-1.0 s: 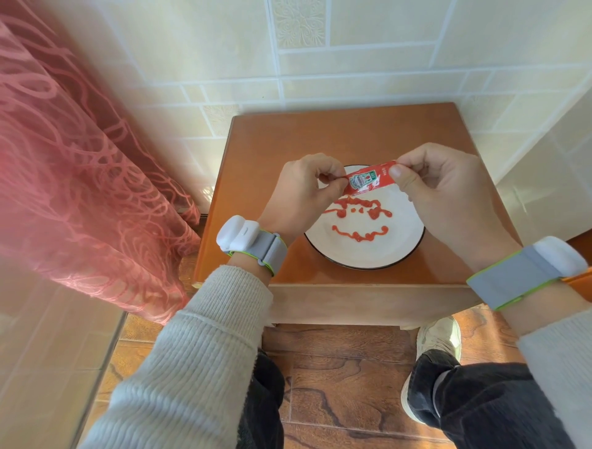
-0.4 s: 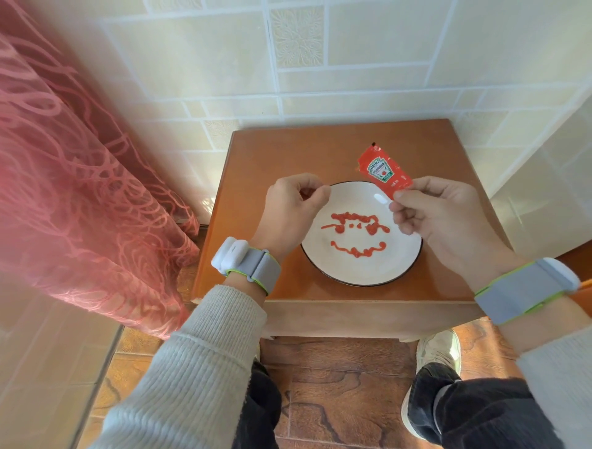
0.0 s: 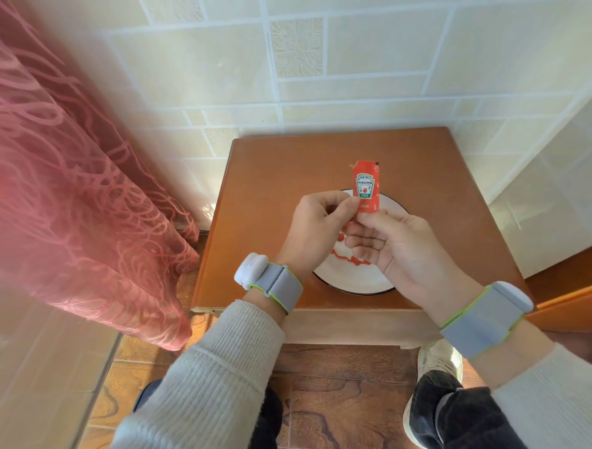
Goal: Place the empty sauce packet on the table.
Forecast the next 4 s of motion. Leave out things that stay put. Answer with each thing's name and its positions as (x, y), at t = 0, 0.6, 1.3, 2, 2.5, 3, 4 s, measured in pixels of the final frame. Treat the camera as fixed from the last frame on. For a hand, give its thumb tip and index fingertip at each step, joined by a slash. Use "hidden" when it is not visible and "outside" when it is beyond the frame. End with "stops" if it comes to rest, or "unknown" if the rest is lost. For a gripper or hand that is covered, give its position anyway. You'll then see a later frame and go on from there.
red Heinz ketchup packet: (366, 187) (368, 194) (372, 238) (376, 238) (380, 234) (366, 195) (447, 232)
left hand: (352, 197)/(357, 215) (354, 204)/(357, 219) (310, 190)/(309, 210) (313, 191)/(315, 210) (312, 191)/(315, 211) (362, 203)/(361, 232) (350, 207)/(345, 194)
right hand: (357, 214)/(347, 221) (370, 211)/(365, 210) (384, 233)/(375, 234) (389, 234)/(380, 236) (395, 230)/(387, 234) (375, 208)/(375, 208) (457, 241)/(462, 244)

